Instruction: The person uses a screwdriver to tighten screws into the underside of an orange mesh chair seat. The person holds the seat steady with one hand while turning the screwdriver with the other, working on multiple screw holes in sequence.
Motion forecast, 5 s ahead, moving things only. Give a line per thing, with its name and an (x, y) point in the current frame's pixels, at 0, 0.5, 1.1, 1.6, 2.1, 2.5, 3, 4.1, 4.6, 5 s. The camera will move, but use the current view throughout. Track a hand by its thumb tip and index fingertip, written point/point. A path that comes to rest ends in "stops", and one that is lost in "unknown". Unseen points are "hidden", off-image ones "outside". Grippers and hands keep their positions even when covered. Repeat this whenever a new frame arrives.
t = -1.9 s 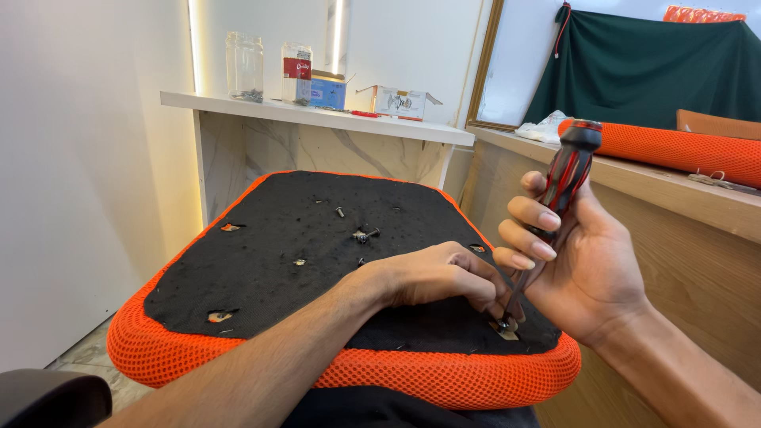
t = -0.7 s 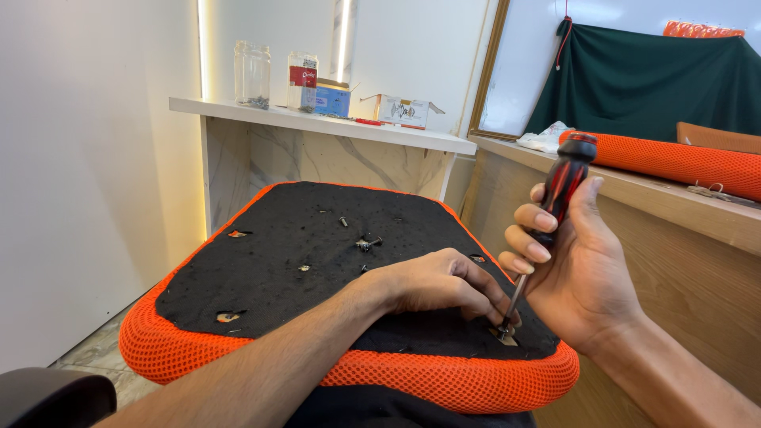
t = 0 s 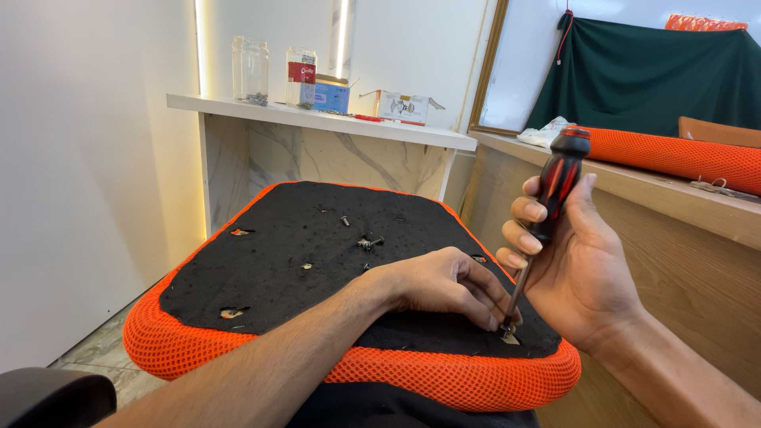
left hand: (488, 324)/(510, 317) (490, 335)/(513, 321) (502, 340)/(510, 324) (505, 339)/(511, 322) (493, 332)/(509, 318) (470, 324)/(511, 315) (471, 321)/(512, 321) (488, 337)/(511, 320) (496, 338)/(511, 321) (501, 342)/(511, 326)
right hand: (594, 176)/(534, 194) (589, 165)/(530, 188) (596, 176)/(534, 196) (585, 159)/(534, 189) (604, 174)/(537, 195) (608, 178)/(541, 194) (588, 165)/(525, 184) (606, 170)/(536, 192) (582, 159)/(523, 182) (581, 154)/(527, 190)

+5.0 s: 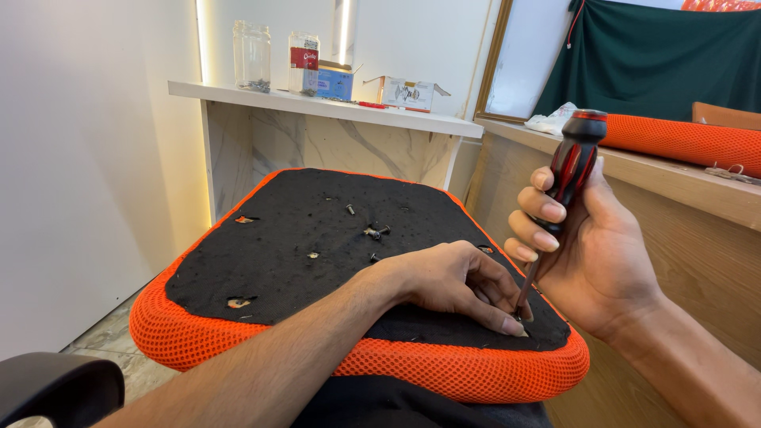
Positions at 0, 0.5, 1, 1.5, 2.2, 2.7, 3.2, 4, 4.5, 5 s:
left hand: (512, 334)/(522, 318) (510, 332)/(521, 318) (510, 332)/(520, 317) (510, 331)/(521, 318) (509, 330)/(519, 316) (507, 329)/(518, 315) (477, 314)/(528, 300) (480, 312)/(521, 303) stops
right hand: (599, 139)/(542, 177) (627, 149)/(543, 172) (607, 140)/(548, 171) (611, 152)/(552, 175) (618, 153)/(556, 180) (613, 145)/(553, 175) (610, 155)/(555, 181) (606, 145)/(552, 173) (638, 147)/(565, 171) (634, 138)/(560, 171)

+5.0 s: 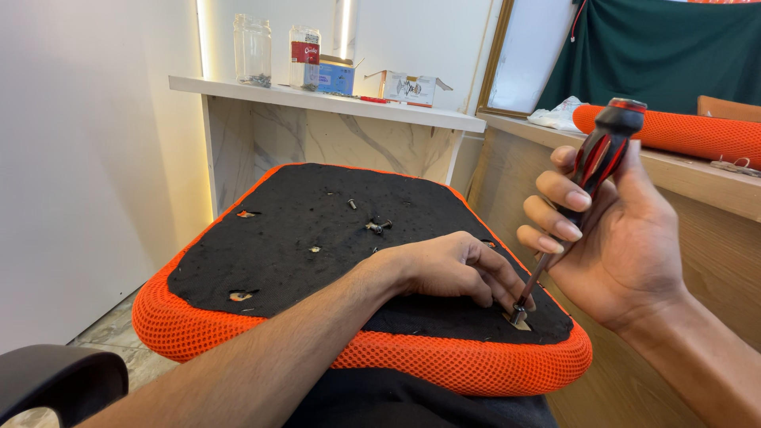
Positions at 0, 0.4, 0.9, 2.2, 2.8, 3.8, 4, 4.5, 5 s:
red and black screwdriver: (583, 187) (581, 187) (579, 189) (561, 184) (549, 183) (550, 184) (560, 184) stops
right hand: (642, 129)/(566, 163) (666, 139)/(568, 166) (644, 130)/(566, 158) (611, 148)/(546, 176) (587, 153)/(536, 179) (590, 157)/(539, 177) (603, 151)/(542, 177) (586, 151)/(534, 181) (598, 158)/(548, 177)

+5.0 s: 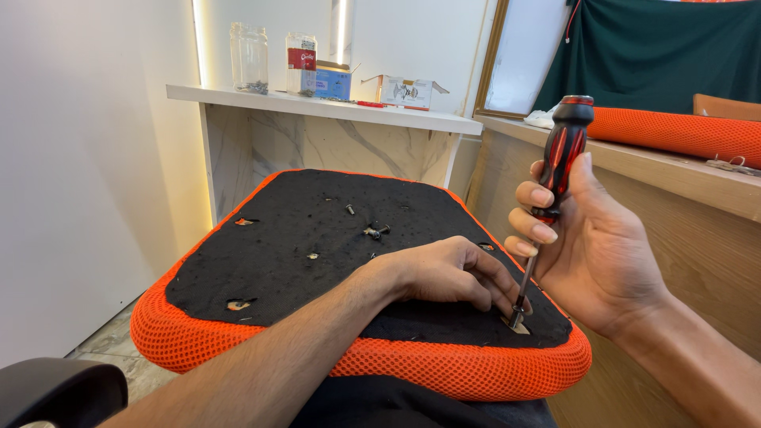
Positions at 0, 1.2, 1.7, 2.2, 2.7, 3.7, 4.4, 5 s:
left hand: (482, 308)/(519, 304) (517, 324)/(525, 317) (520, 320)/(526, 317) (519, 320)/(524, 319) (516, 321)/(523, 314) (509, 325)/(521, 314) stops
right hand: (593, 157)/(544, 176) (607, 147)/(546, 173) (597, 157)/(544, 175) (608, 147)/(545, 173) (608, 148)/(547, 175) (596, 157)/(541, 175) (582, 146)/(544, 173) (593, 148)/(543, 174)

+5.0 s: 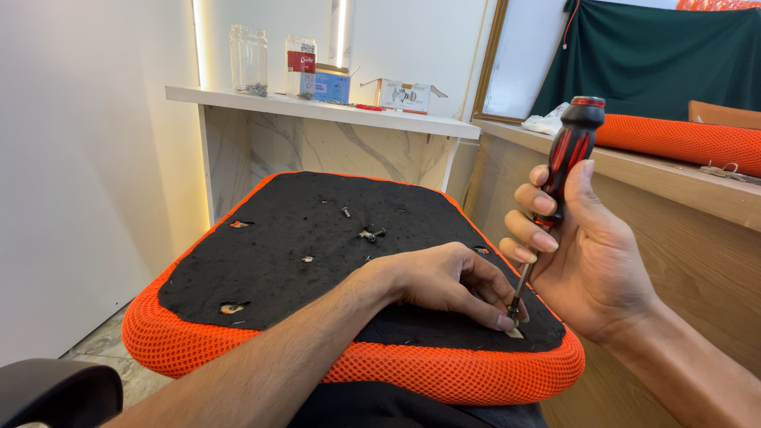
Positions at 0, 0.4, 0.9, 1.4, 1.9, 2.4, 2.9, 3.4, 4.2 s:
left hand: (505, 328)/(519, 317) (494, 328)/(517, 315) (489, 324)/(515, 312) (493, 328)/(515, 315) (509, 332)/(503, 319) (509, 335)/(503, 320) (511, 334)/(503, 319) (513, 330)/(501, 319) (517, 328)/(496, 322)
right hand: (592, 157)/(543, 181) (592, 149)/(549, 178) (591, 159)/(545, 183) (593, 150)/(543, 175) (602, 159)/(542, 181) (599, 152)/(541, 181) (600, 154)/(546, 182) (610, 157)/(548, 185) (591, 144)/(550, 179)

